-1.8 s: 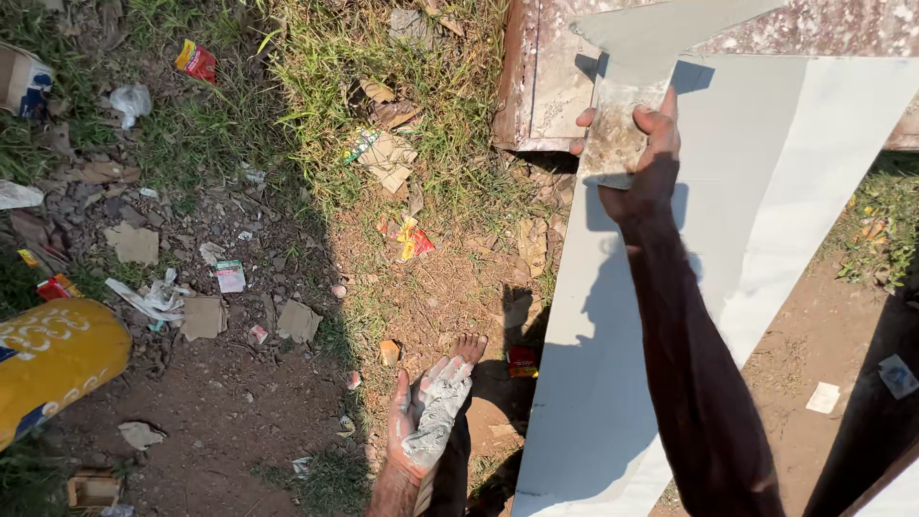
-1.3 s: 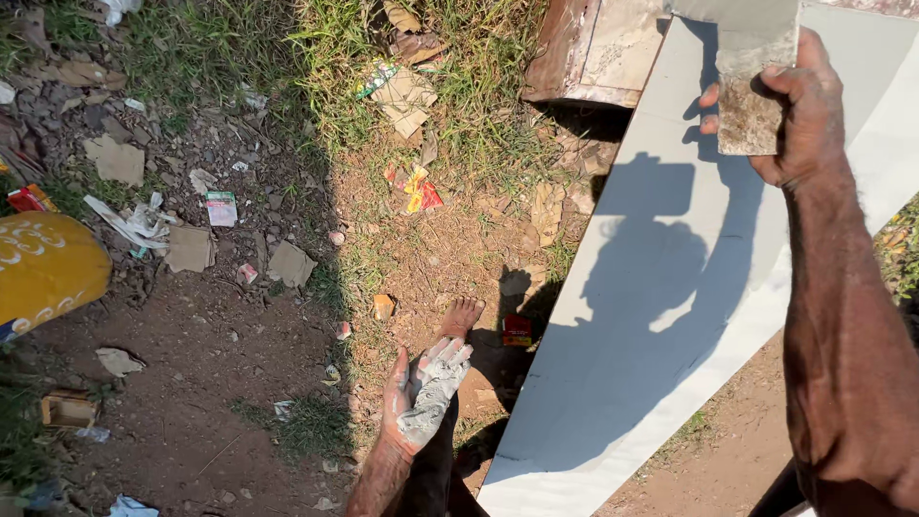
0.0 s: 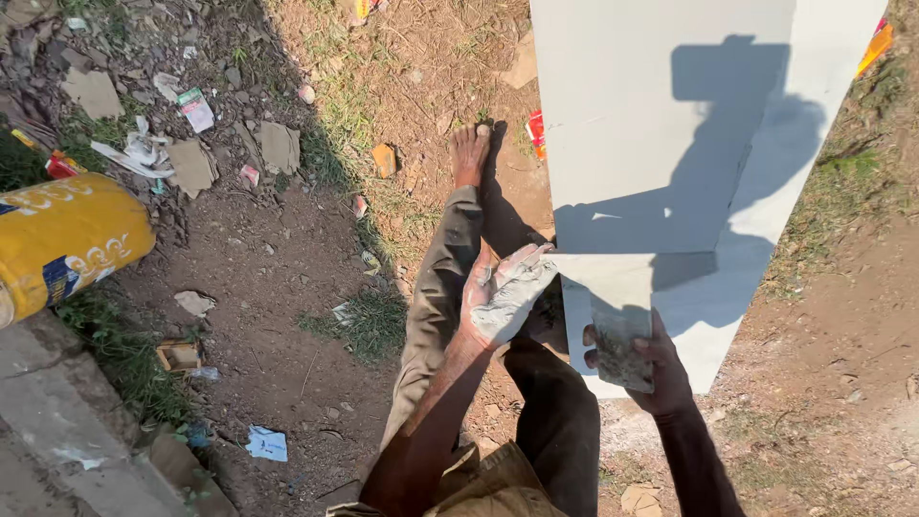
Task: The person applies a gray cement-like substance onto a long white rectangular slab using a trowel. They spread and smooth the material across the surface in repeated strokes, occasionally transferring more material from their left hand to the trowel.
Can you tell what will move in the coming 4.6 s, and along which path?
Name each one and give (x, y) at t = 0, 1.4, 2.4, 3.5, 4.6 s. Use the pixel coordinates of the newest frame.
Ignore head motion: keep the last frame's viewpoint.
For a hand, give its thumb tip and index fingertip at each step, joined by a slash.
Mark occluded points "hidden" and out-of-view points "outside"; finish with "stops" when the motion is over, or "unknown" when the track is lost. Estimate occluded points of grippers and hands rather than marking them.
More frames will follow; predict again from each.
T-shaped metal trowel: (622, 304) outside outside outside outside
lump of gray putty: (513, 299) (370, 183) outside (371, 89) (382, 192)
left hand: (482, 251)/(531, 251) (322, 138)/(376, 131) outside (311, 32)/(378, 18) (327, 152)/(387, 137)
right hand: (626, 342)/(606, 299) outside outside outside outside

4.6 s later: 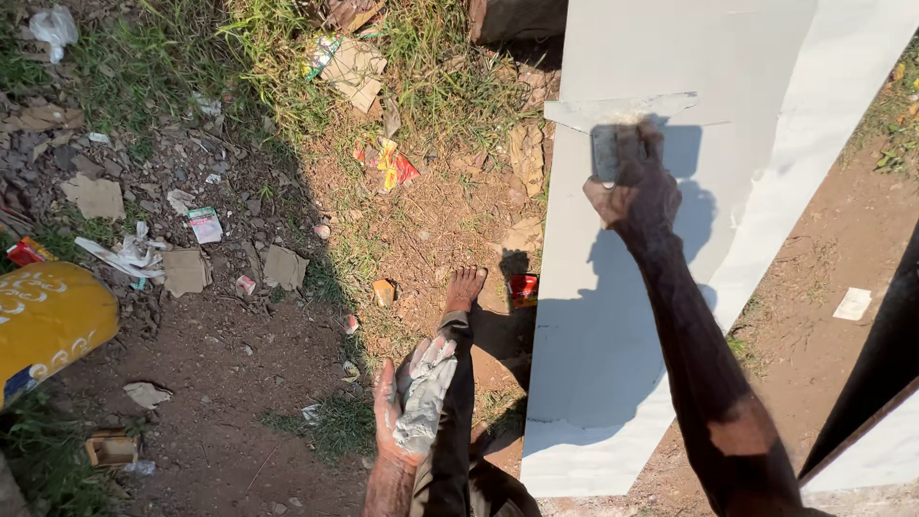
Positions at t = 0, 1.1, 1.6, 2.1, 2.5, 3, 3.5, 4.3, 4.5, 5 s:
T-shaped metal trowel: (617, 129) (551, 424) outside outside outside outside (720, 516) outside outside (777, 107)
lump of gray putty: (425, 396) (444, 516) (520, 458) outside outside outside (580, 418) (488, 359) (495, 354) (538, 305)
left hand: (384, 361)/(427, 342) (426, 478)/(451, 463) (528, 435)/(540, 431) (563, 495)/(610, 489) (502, 516)/(572, 475) outside/(648, 497) (562, 367)/(630, 366) (465, 310)/(506, 310) (475, 309)/(515, 313) (521, 259)/(551, 260)
right hand: (588, 185)/(621, 129) (536, 453)/(552, 423) outside/(596, 514) outside outside outside outside/(690, 498) outside outside (731, 154)/(788, 101)

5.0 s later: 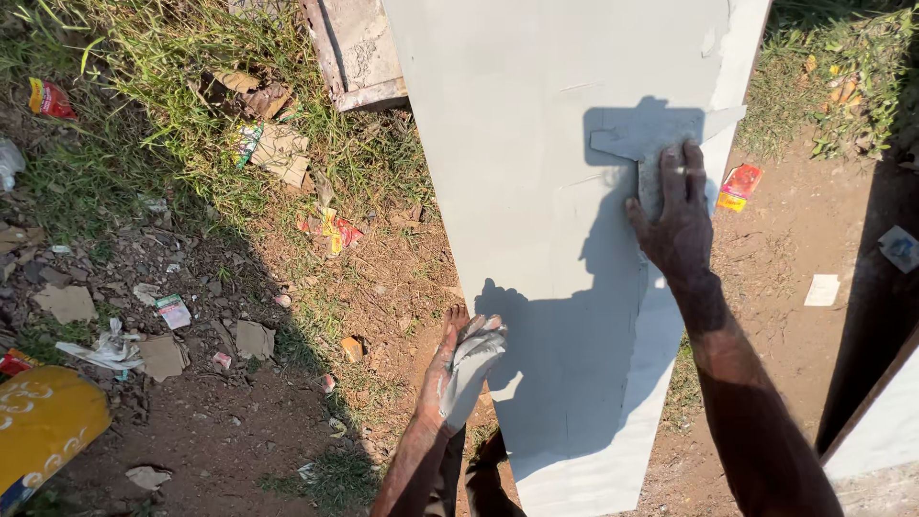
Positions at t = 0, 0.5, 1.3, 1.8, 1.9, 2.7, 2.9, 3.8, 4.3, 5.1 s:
T-shaped metal trowel: (659, 155) (598, 362) outside (633, 257) (626, 294) (655, 488) (657, 260) (625, 336) (619, 354) (608, 490)
lump of gray putty: (471, 372) (584, 312) (444, 431) (487, 397) (501, 380) (604, 414) (508, 398) (520, 489) (519, 484) (549, 466)
left hand: (448, 330)/(481, 322) (554, 252)/(598, 251) (430, 389)/(453, 389) (466, 358)/(498, 341) (475, 342)/(509, 325) (562, 356)/(558, 338) (511, 379)/(519, 366) (529, 463)/(538, 443) (525, 461)/(533, 440) (552, 427)/(558, 437)
right hand: (629, 202)/(667, 150) (608, 401)/(595, 336) (653, 18)/outside (616, 295)/(644, 255) (604, 323)/(633, 290) (698, 495)/(642, 460) (642, 319)/(669, 266) (608, 373)/(638, 328) (602, 388)/(622, 348) outside/(619, 491)

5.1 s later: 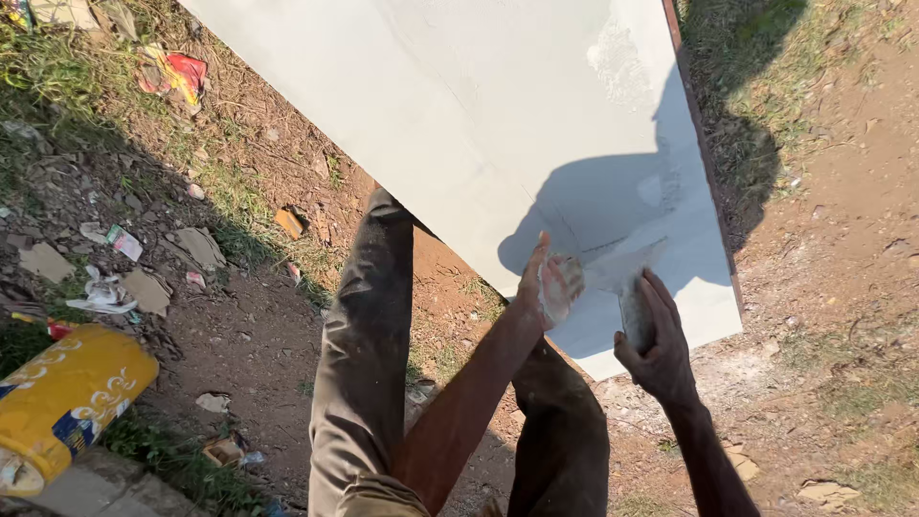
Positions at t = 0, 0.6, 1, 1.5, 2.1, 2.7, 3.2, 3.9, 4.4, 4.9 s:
T-shaped metal trowel: (629, 284) (570, 188) (510, 51) outside outside outside outside outside outside outside
lump of gray putty: (557, 287) (371, 139) (251, 54) (243, 211) (255, 239) (148, 49) outside (183, 206) (210, 240) (297, 344)
left hand: (539, 232)/(570, 251) (247, 79)/(342, 12) outside (186, 169)/(250, 134) (199, 198)/(268, 170) outside outside (119, 159)/(196, 121) (157, 195)/(221, 160) (242, 303)/(300, 264)
right hand: (624, 334)/(645, 280) (546, 248)/(568, 170) (541, 66)/(483, 24) unknown

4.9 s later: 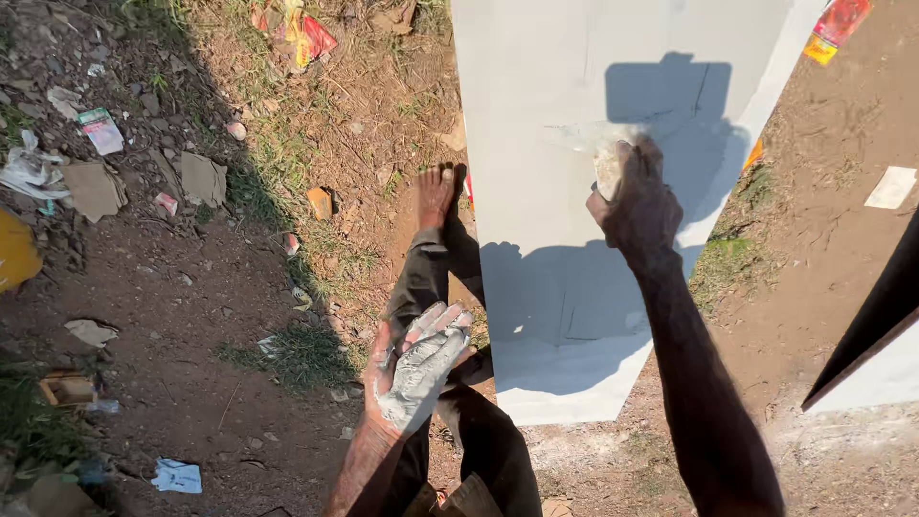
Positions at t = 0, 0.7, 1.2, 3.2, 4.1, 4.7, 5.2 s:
T-shaped metal trowel: (610, 148) (576, 360) (624, 477) hidden (587, 506) (594, 510) (746, 486)
lump of gray putty: (422, 376) (460, 413) (540, 420) (391, 404) (471, 463) (532, 493) (448, 420)
left hand: (378, 324)/(440, 312) (447, 377)/(473, 372) (541, 368)/(587, 390) (356, 365)/(406, 359) (448, 408)/(508, 425) (514, 469)/(569, 408) (399, 339)/(506, 344)
right hand: (592, 203)/(628, 150) (563, 383)/(581, 355) (620, 514)/(605, 460) unknown

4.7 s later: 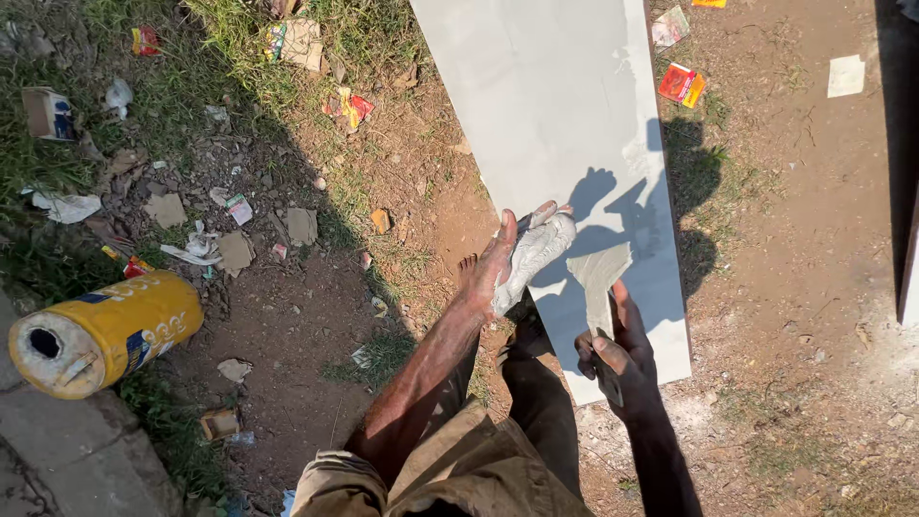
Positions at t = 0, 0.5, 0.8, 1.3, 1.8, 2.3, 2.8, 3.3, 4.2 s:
T-shaped metal trowel: (600, 299) (669, 207) outside outside outside outside (537, 80) outside (658, 160)
lump of gray putty: (533, 258) (464, 213) (455, 182) (444, 189) (448, 166) (462, 54) outside (469, 140) (564, 126)
left hand: (502, 213)/(548, 210) (424, 158)/(483, 153) (425, 148)/(466, 144) (413, 165)/(452, 161) (423, 140)/(464, 135) (435, 22)/(472, 13) outside (448, 107)/(481, 110) (545, 78)/(593, 86)
right hand: (593, 344)/(600, 292) (692, 224)/(650, 213) outside outside outside outside (571, 93)/(560, 69) outside (664, 180)/(656, 156)

